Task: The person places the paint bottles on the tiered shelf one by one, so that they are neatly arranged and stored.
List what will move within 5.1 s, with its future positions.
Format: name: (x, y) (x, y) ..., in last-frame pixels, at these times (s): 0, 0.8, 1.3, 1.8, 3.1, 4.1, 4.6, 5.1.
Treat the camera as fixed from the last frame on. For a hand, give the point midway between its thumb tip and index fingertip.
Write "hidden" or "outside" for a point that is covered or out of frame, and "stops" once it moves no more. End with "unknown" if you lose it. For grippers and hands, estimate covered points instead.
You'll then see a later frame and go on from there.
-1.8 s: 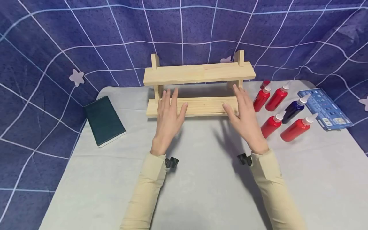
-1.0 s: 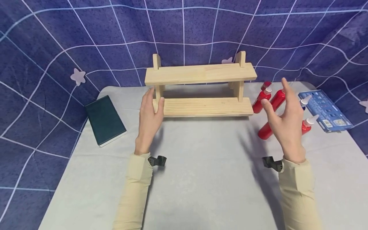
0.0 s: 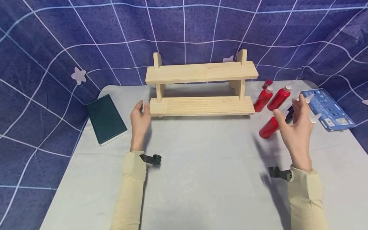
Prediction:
red paint bottle: (270, 127) (270, 127) (270, 127) (273, 125) (261, 100) (249, 96) stops
left hand: (141, 102) (147, 108) stops
right hand: (285, 103) (278, 109) (272, 117) (265, 122) (253, 99) (241, 93) (247, 90) (265, 91)

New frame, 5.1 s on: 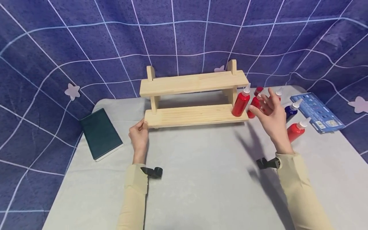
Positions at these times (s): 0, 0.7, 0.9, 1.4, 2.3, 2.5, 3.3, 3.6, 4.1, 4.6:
orange-red paint bottle: (295, 132) (295, 132) (295, 132) (295, 132) (291, 134) (290, 134) (283, 122) (274, 117) (258, 112) (242, 107)
right hand: (256, 97) (303, 102) (314, 105) (308, 118) (283, 132) (283, 132) (276, 120) (266, 115) (250, 110) (234, 107)

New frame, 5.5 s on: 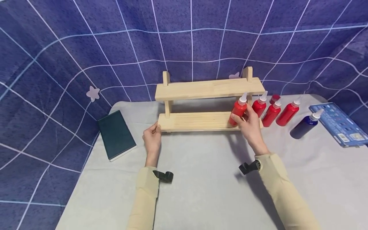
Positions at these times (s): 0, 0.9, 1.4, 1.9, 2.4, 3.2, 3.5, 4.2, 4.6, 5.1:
dark blue paint bottle: (304, 127) (304, 127) (304, 127) (304, 127) (304, 127) (304, 127) (304, 127) (308, 126) (307, 126) (312, 121)
right hand: (231, 109) (228, 108) (233, 101) (245, 99) (282, 101) (326, 109) (323, 112) (304, 118) (297, 121) (301, 116)

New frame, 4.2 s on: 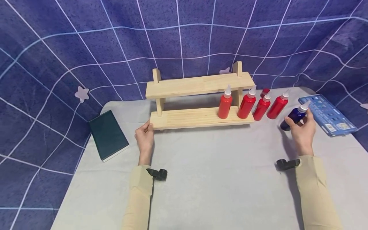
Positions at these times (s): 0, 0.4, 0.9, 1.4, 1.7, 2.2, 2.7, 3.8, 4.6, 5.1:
dark blue paint bottle: (293, 118) (292, 118) (296, 112) (293, 107) (280, 107) (253, 110) (228, 113) (206, 109) stops
right hand: (293, 111) (286, 114) (289, 109) (286, 103) (272, 104) (244, 107) (220, 111) (198, 106) (196, 105) (198, 102)

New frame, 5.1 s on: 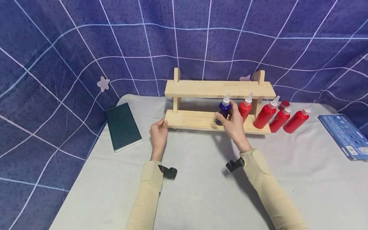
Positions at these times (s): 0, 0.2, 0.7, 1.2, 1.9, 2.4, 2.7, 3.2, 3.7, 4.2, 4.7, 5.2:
red paint bottle: (296, 121) (296, 121) (296, 121) (296, 121) (296, 121) (296, 121) (299, 120) (298, 119) (306, 119) (323, 112) (319, 108) (288, 110)
right hand: (218, 106) (221, 102) (238, 98) (279, 99) (317, 103) (307, 112) (301, 113) (293, 114) (300, 113) (317, 106) (309, 100) (276, 104)

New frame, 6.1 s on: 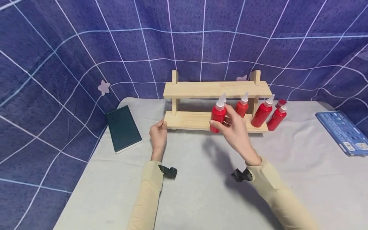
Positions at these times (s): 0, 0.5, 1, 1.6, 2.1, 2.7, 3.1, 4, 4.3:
red paint bottle: (217, 118) (204, 116) (202, 111) stops
right hand: (210, 115) (198, 112) (195, 106) (195, 106) (196, 103) (210, 96) (242, 96) (294, 104) (285, 110)

